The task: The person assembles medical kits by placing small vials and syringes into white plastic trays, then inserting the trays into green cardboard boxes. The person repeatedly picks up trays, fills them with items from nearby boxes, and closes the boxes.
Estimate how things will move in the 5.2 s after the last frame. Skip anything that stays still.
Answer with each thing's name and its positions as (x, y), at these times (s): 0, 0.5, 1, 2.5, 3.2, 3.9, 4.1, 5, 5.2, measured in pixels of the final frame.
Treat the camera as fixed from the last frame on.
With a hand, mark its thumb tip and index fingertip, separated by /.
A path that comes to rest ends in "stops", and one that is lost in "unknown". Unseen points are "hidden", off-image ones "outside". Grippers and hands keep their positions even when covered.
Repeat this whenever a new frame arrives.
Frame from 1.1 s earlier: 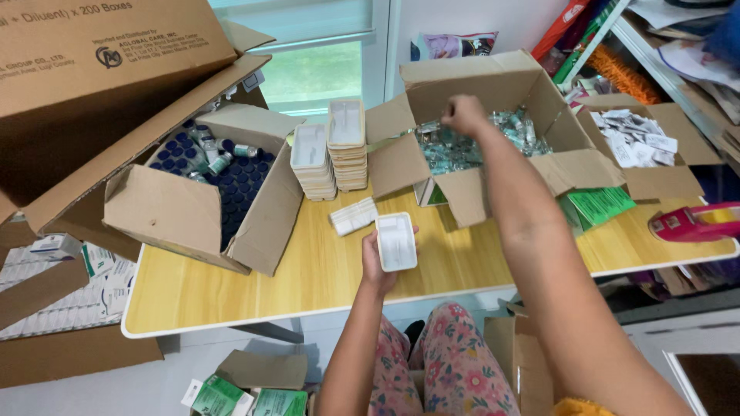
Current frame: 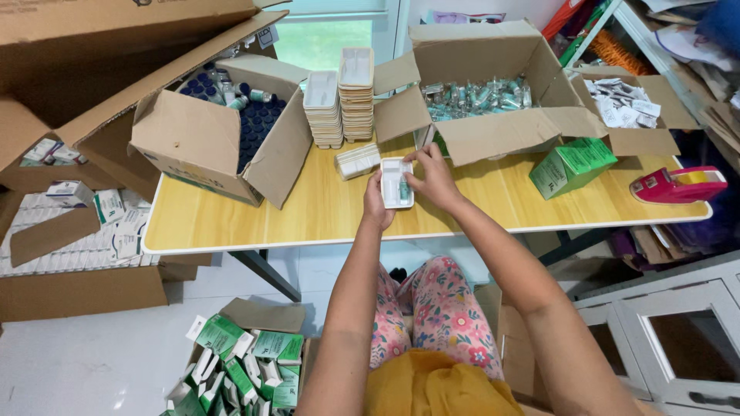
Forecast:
white plastic tray: (397, 183) (394, 180) hidden (396, 180) (417, 187) (470, 188) (450, 184) (415, 202) (415, 201)
clear glass ampoule with teal label: (404, 186) hidden hidden hidden (426, 192) (480, 192) (459, 189) hidden hidden
glass vial with blue cap: hidden hidden hidden (395, 188) (413, 191) (464, 190) (444, 190) hidden hidden
small white printed packet: hidden hidden hidden hidden hidden (652, 104) (610, 107) (418, 199) (416, 201)
left hand: (377, 171)/(393, 166) (378, 169)/(392, 161) (388, 165)/(402, 158) (378, 168)/(395, 162) (417, 197)/(417, 175) (468, 192)/(474, 170) (448, 190)/(448, 169) (397, 192)/(393, 178) (415, 212)/(407, 189)
right hand: (406, 176)/(408, 160) (397, 177)/(402, 163) (275, 93)/(272, 95) (397, 180)/(394, 171) (509, 144)/(511, 135) (649, 93)/(656, 100) (622, 113)/(628, 110) (420, 193)/(424, 186) (419, 194)/(423, 185)

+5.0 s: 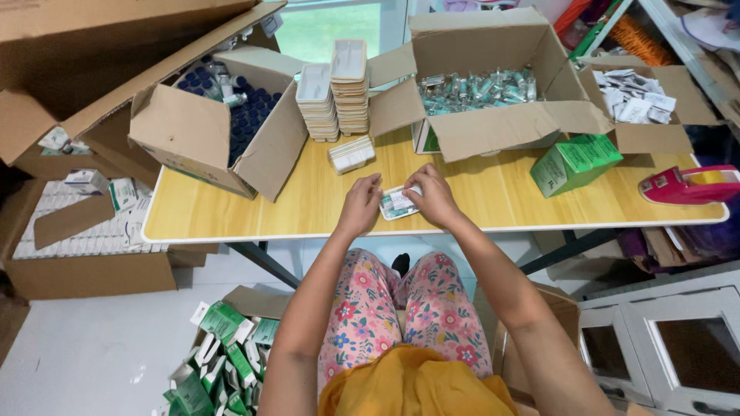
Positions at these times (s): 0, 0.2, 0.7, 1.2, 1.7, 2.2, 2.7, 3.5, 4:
white plastic tray: (400, 202) (399, 201) (386, 199) stops
small white printed packet: (402, 199) (400, 201) (389, 197) (377, 197) (377, 197) (377, 197) (377, 197) hidden hidden
small green and white carton: hidden hidden hidden (231, 328) (258, 321) (241, 347) (221, 333) (335, 189) (354, 180)
left hand: (381, 192)/(378, 177) (397, 213)/(389, 189) (382, 216)/(375, 191) (201, 309)/(197, 307) (270, 318)/(269, 325) (243, 349)/(251, 352) (224, 344)/(216, 350) (344, 210)/(311, 169) (361, 212)/(369, 203)
right hand: (404, 193)/(409, 187) (403, 195)/(407, 186) (394, 193)/(396, 186) (265, 282)/(258, 277) (243, 332)/(240, 327) (264, 328)/(260, 322) (277, 310)/(271, 303) (359, 193)/(364, 170) (378, 172)/(376, 168)

